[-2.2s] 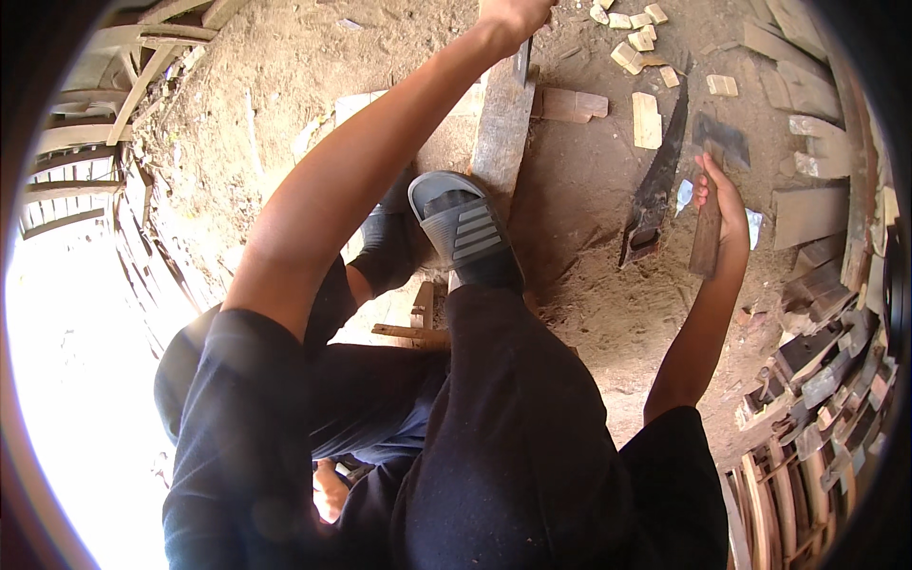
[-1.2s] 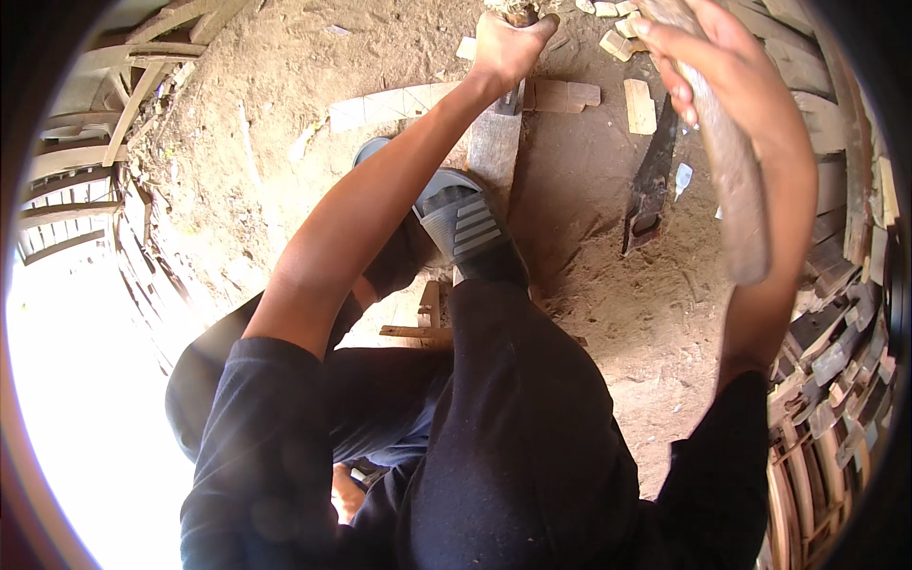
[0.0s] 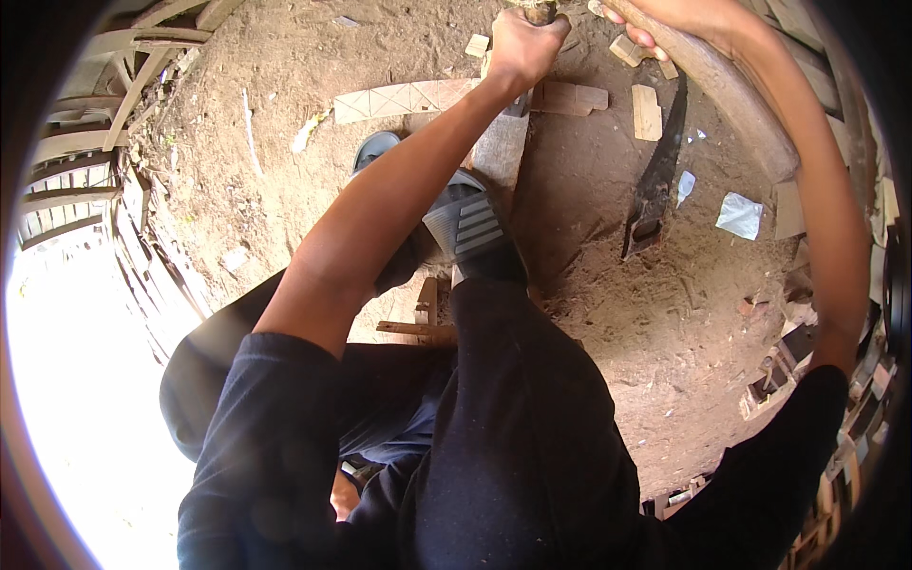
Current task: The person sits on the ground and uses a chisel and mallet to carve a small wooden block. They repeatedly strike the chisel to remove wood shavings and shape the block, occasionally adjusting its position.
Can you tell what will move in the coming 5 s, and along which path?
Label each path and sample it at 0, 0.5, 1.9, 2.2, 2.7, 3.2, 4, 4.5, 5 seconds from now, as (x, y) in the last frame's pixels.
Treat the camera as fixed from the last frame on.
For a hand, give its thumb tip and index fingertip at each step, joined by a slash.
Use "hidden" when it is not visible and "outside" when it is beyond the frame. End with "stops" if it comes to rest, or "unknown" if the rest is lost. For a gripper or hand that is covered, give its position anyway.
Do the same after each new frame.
hammer with dark metal head and wooden handle: (691, 54) (685, 51) (682, 25) (716, 17) (670, 21) (757, 24) (731, 39) (722, 22) (709, 20)
steel chisel with frayed wooden handle: (527, 50) (526, 52) (533, 52) (523, 45) (512, 63) (525, 39) (530, 38) (518, 44) (524, 49)
left hand: (558, 22)/(556, 32) (548, 14)/(542, 24) (549, 13)/(533, 17) (542, 20)/(533, 15) (544, 44)/(525, 49) (554, 2)/(553, 7) (554, 4)/(548, 15) (537, 1)/(526, 16) (542, 6)/(525, 19)

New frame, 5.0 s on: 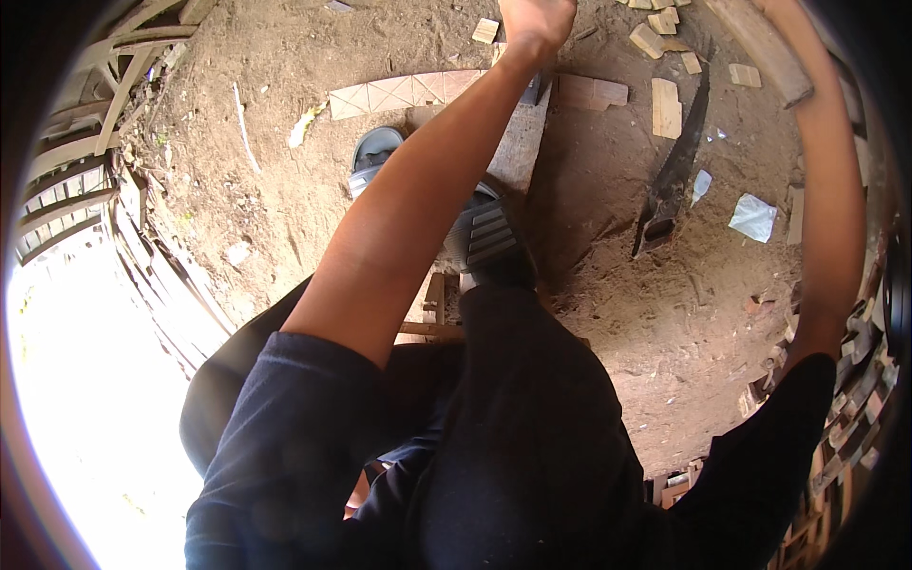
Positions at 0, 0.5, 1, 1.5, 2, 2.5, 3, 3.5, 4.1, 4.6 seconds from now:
hammer with dark metal head and wooden handle: (752, 31) (725, 51) (740, 60) (766, 72) (767, 57) (726, 74) (745, 73) (735, 68) (724, 73) (746, 87)
steel chisel with frayed wooden handle: (539, 34) (539, 34) (541, 43) (543, 46) (545, 46) (540, 49) (546, 51) (545, 53) (530, 51) (555, 55)
left hand: outside/(540, 2) outside/(543, 6) outside/(549, 16) (569, 5)/(544, 22) (574, 1)/(550, 20) outside/(552, 22) (570, 8)/(543, 16) (565, 6)/(539, 16) (549, 6)/(524, 13) (582, 15)/(560, 18)

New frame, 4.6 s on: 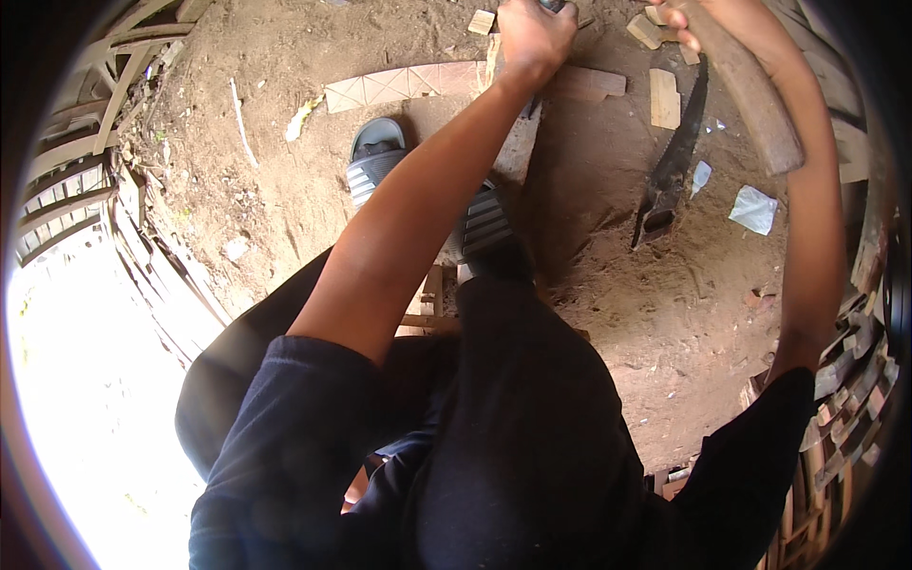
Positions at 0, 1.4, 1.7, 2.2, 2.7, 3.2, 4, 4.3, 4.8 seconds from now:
hammer with dark metal head and wooden handle: (734, 68) (700, 107) (626, 149) (612, 206) (605, 187) (598, 187) (609, 208) (605, 212) (613, 203)
steel chisel with frayed wooden handle: (542, 46) (522, 61) (418, 45) (419, 32) (469, 37) (424, 46) outside (513, 4) outside
left hand: (567, 5)/(546, 9) (550, 22)/(540, 18) outside/(424, 25) outside (541, 54)/(500, 24) (498, 54)/(464, 36) outside outside outside
right hand: outside (651, 53)/(632, 10) (601, 134)/(601, 135) (608, 176)/(589, 169) (597, 168)/(585, 164) (592, 170)/(578, 163) (611, 190)/(587, 184) (612, 190)/(584, 184) (614, 172)/(587, 179)

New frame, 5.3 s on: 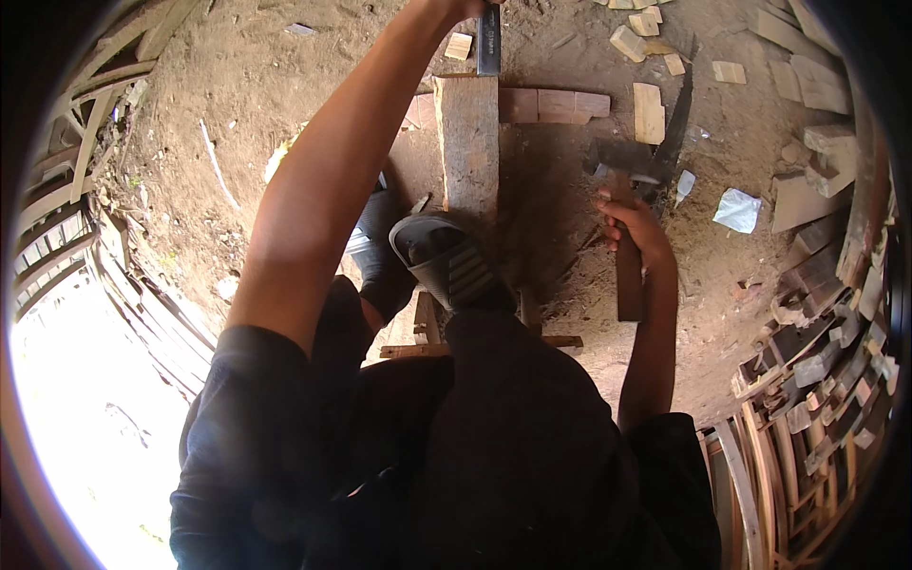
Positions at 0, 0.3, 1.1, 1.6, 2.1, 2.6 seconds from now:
hammer with dark metal head and wooden handle: (623, 214) (675, 120) hidden hidden hidden hidden
right hand: (601, 196)/(597, 189) (641, 121)/(641, 89) outside outside outside outside

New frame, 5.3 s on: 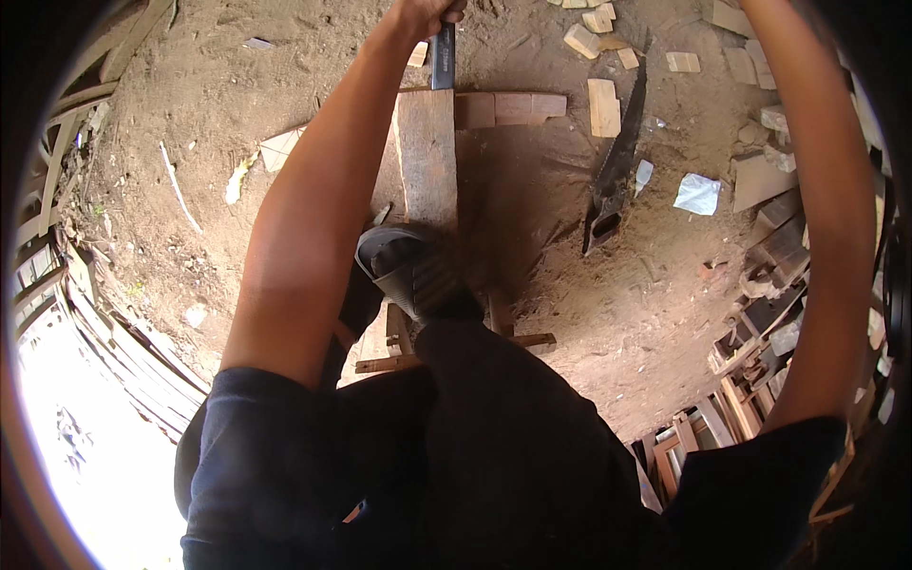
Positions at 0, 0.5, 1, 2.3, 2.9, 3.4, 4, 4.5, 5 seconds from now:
hammer with dark metal head and wooden handle: hidden hidden hidden (656, 12) (664, 21) (650, 3) outside hidden hidden
left hand: outside outside outside (496, 12)/(480, 16) (495, 6)/(483, 13) outside/(453, 3) (463, 3)/(454, 14) (479, 6)/(463, 18) (473, 1)/(468, 16)

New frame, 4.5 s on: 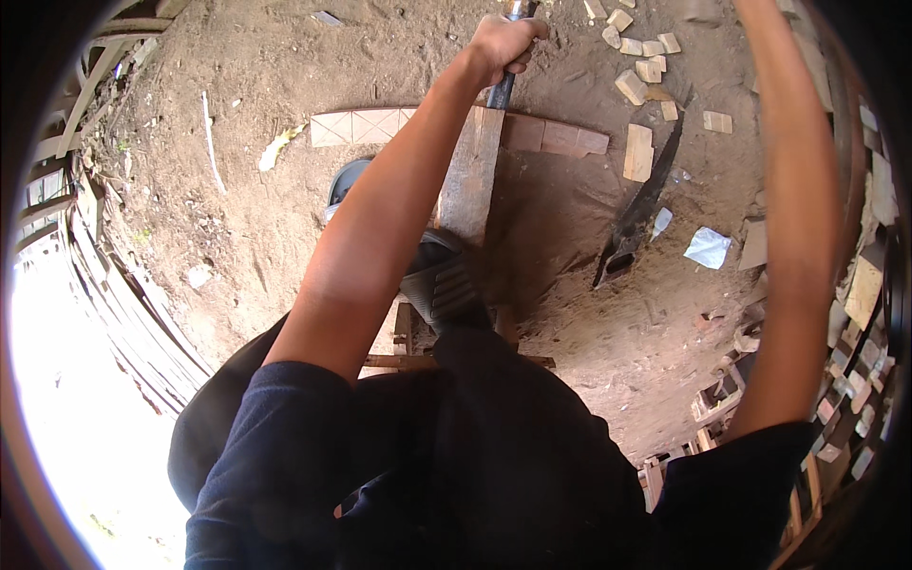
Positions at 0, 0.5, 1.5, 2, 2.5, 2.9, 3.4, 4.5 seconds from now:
hammer with dark metal head and wooden handle: hidden hidden (694, 39) (682, 64) (659, 103) (641, 131) (571, 277) (566, 289)
steel chisel with frayed wooden handle: (513, 46) (505, 51) (483, 66) (492, 73) (497, 78) (499, 94) (527, 131) (527, 131)
long curved wooden block: (470, 182) (470, 182) (470, 182) (470, 182) (470, 182) (470, 182) (460, 201) (484, 185)
left hand: (543, 34)/(527, 43) (537, 28)/(531, 42) (522, 31)/(511, 48) (532, 35)/(520, 54) (537, 42)/(522, 66) (536, 41)/(523, 60) (457, 131)/(425, 144) outside/(471, 14)
right hand: outside outside (623, 20)/outside (616, 27)/(605, 13) outside (619, 134)/(626, 86) (561, 271)/(568, 259) outside/(578, 4)

